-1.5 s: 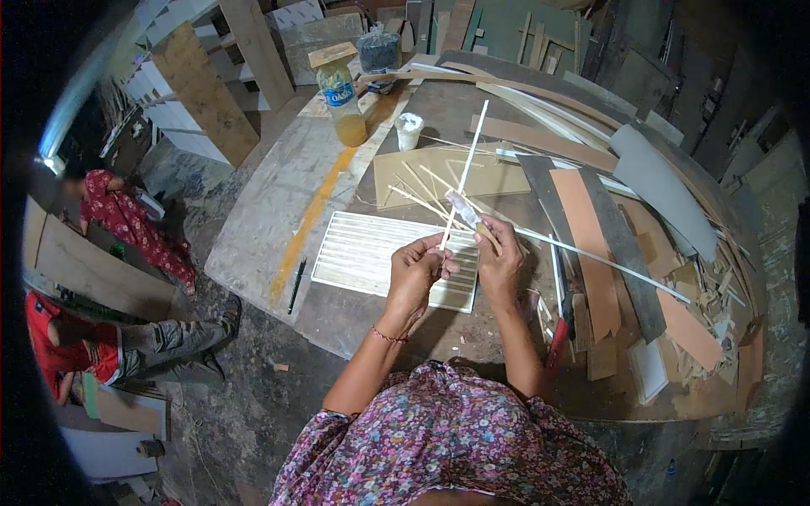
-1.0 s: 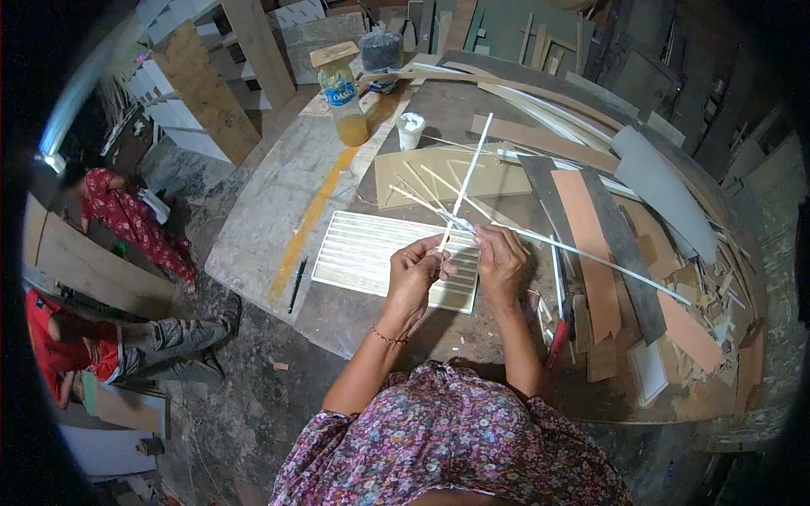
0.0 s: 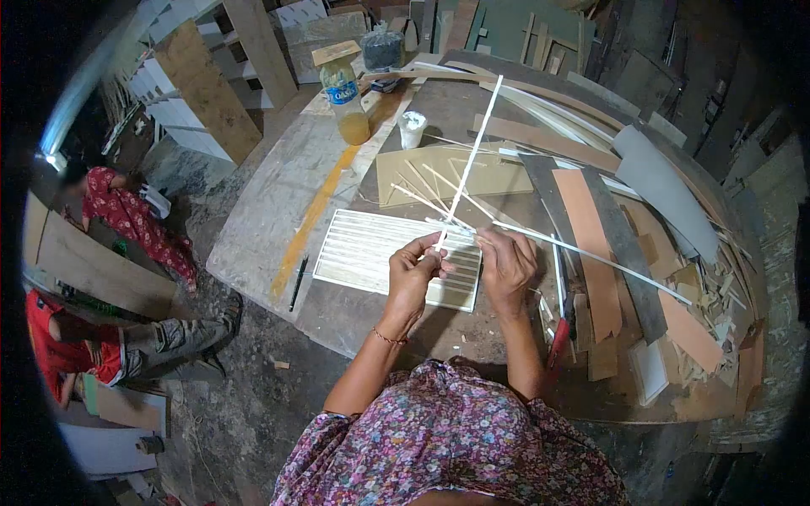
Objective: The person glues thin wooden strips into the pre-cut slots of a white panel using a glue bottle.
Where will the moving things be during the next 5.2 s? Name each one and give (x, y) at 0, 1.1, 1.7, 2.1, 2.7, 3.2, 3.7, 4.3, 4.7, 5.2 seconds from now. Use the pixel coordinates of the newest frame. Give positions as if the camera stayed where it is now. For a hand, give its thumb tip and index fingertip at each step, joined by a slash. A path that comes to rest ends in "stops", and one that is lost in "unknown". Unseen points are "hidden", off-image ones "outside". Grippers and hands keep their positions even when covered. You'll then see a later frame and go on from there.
long thin pale wooden strip: (471, 159) (476, 180) (466, 175) (463, 154) (464, 158) (455, 145) (393, 92) (409, 69) (409, 70) (420, 70)
glue-tipped applicator stick: (466, 231) (469, 228) (471, 231) (479, 226) (482, 212) (464, 219) (447, 132) (426, 116) stops
left hand: (437, 252)/(443, 238) (438, 257)/(447, 239) (429, 255)/(440, 238) (429, 244)/(434, 228) (431, 244)/(433, 232) (416, 234)/(422, 237) (380, 166)/(383, 166) (399, 121)/(401, 119) stops
right hand: (485, 243)/(487, 229) (482, 241)/(478, 234) (486, 247)/(479, 238) (497, 243)/(495, 232) (501, 228)/(499, 214) (483, 230)/(481, 216) (460, 152)/(462, 144) (438, 123)/(437, 119) (432, 126)/(428, 120) (436, 126)/(437, 123)

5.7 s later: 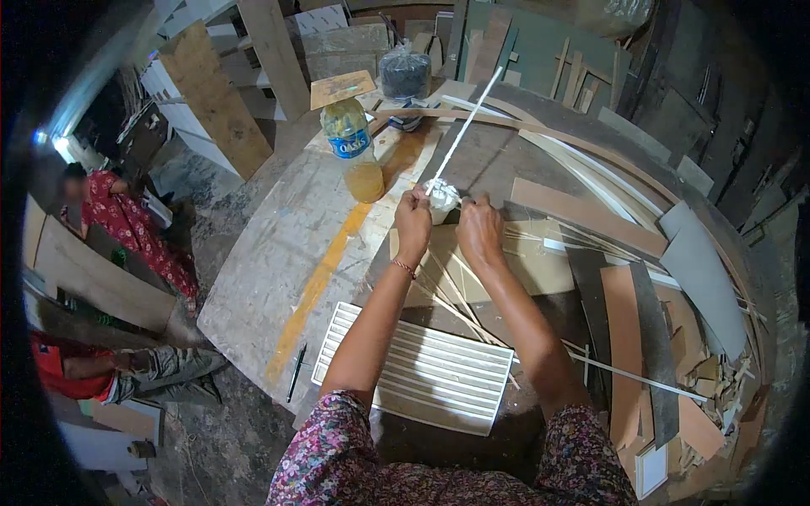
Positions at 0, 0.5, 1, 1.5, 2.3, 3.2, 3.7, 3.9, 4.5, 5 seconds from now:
long thin pale wooden strip: (462, 130) (470, 143) (471, 146) (470, 145) (473, 144) (441, 135) (456, 146) (469, 149) (488, 160) (526, 209)
glue-tipped applicator stick: (456, 197) (453, 203) (459, 194) (447, 196) (447, 188) (471, 200) (475, 211) (485, 207) (515, 226) (540, 239)
left hand: (421, 191)/(424, 200) (424, 188)/(424, 197) (427, 191)/(423, 194) (424, 189)/(422, 194) (424, 186)/(422, 195) (415, 190)/(418, 194) (430, 216)/(433, 215) (432, 227)/(434, 225) (431, 268)/(435, 261) (446, 329)/(453, 319)
right hand: (469, 213)/(468, 209) (464, 220)/(464, 219) (475, 208)/(476, 210) (459, 201)/(460, 207) (461, 190)/(461, 190) (487, 207)/(488, 202) (491, 226)/(489, 216) (503, 226)/(502, 216) (540, 255)/(538, 241) (564, 270)/(562, 258)

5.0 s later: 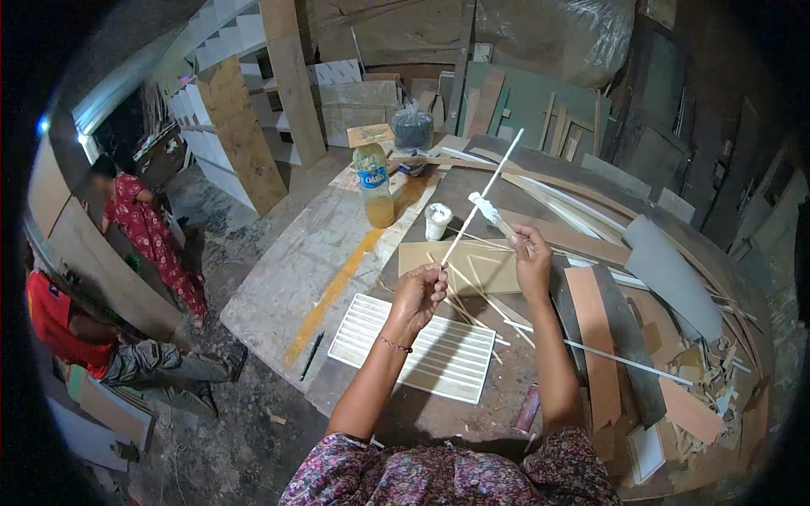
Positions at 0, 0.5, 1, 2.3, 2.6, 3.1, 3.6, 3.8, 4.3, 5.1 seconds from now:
long thin pale wooden strip: (482, 196) (480, 205) (480, 212) (484, 234) (482, 239) stops
glue-tipped applicator stick: (496, 220) (495, 240) (495, 259) (500, 281) (489, 291) (498, 280) (484, 302) (486, 303) (496, 296) (498, 290)
left hand: (439, 271)/(443, 266) (443, 279)/(444, 273) (445, 288)/(445, 280) (441, 298)/(452, 290) stops
right hand: (514, 238)/(512, 232) (516, 255)/(514, 246) (515, 273)/(513, 265) (526, 294)/(520, 286) (520, 303)/(512, 296) (524, 296)/(519, 289) (518, 314)/(509, 308) (516, 315)/(509, 308) (521, 306)/(519, 299) (520, 307)/(519, 299)

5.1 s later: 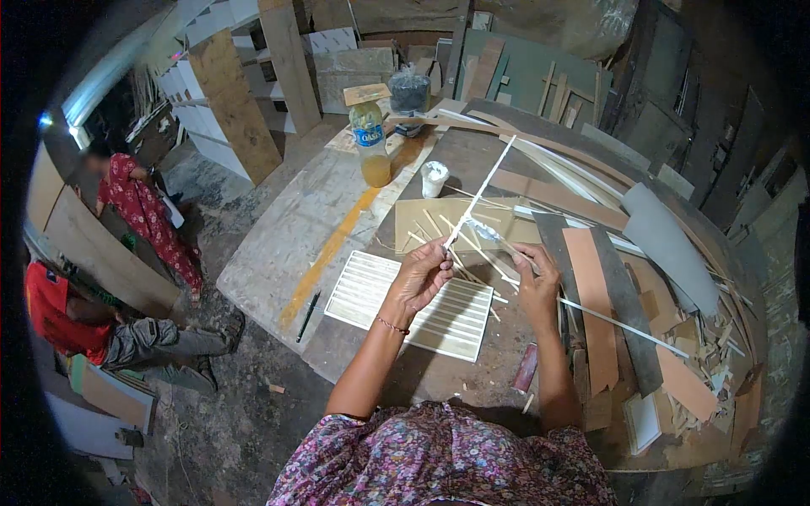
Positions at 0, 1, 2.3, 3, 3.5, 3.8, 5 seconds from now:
long thin pale wooden strip: (481, 191) (473, 187) (474, 188) (471, 187) (469, 193) (471, 192) (461, 189)
glue-tipped applicator stick: (497, 239) (480, 255) (489, 249) (486, 257) (477, 254) stops
right hand: (519, 257)/(518, 249) (504, 266)/(499, 259) (512, 259)/(509, 253) (510, 264)/(506, 257) (506, 271)/(501, 264) (509, 273)/(502, 264) (500, 265)/(494, 262)

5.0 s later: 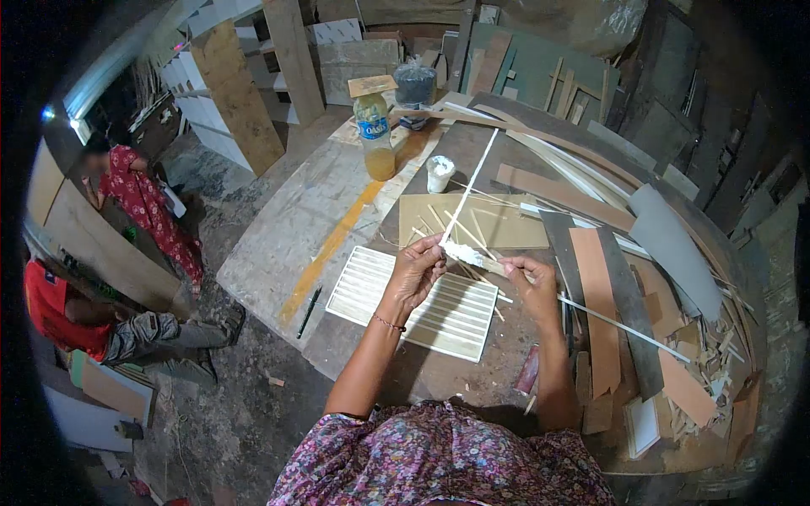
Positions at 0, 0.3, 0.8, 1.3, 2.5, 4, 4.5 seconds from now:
long thin pale wooden strip: (470, 187) (454, 177) (437, 163) (406, 174) (421, 331) (382, 319) (380, 322)
glue-tipped applicator stick: (481, 261) (492, 218) (460, 162) (443, 165) stops
left hand: (439, 246)/(446, 236) (433, 240)/(437, 230) (427, 225)/(428, 216) (399, 251)/(396, 237) (349, 325)/(352, 317) (344, 332)/(349, 314) (345, 334)/(348, 314)
right hand: (508, 267)/(501, 263) (514, 237)/(510, 229) (475, 169)/(472, 161) (449, 156)/(447, 150) (396, 331)/(396, 323) (372, 314)/(365, 311) (369, 316)/(362, 311)

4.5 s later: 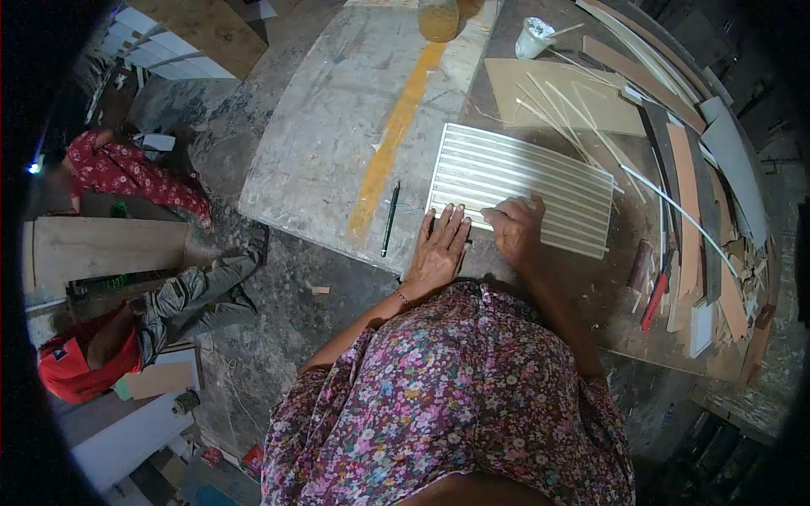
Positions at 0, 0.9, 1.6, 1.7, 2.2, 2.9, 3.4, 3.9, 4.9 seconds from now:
long thin pale wooden strip: (514, 226) (520, 231) (520, 232) (521, 230) (526, 234) stops
left hand: (464, 245)/(467, 220) (466, 245)/(466, 217) (464, 243)/(468, 216) (467, 243)/(468, 217) (467, 243)/(470, 217) (469, 244)/(472, 217) (489, 247)/(498, 219) (502, 255)/(510, 226) unknown
right hand: (497, 219)/(487, 214) (496, 219)/(488, 216) (498, 219)/(490, 216) (501, 219)/(491, 216) (518, 226)/(511, 218) (547, 234)/(541, 228) (546, 239)/(541, 233) stops

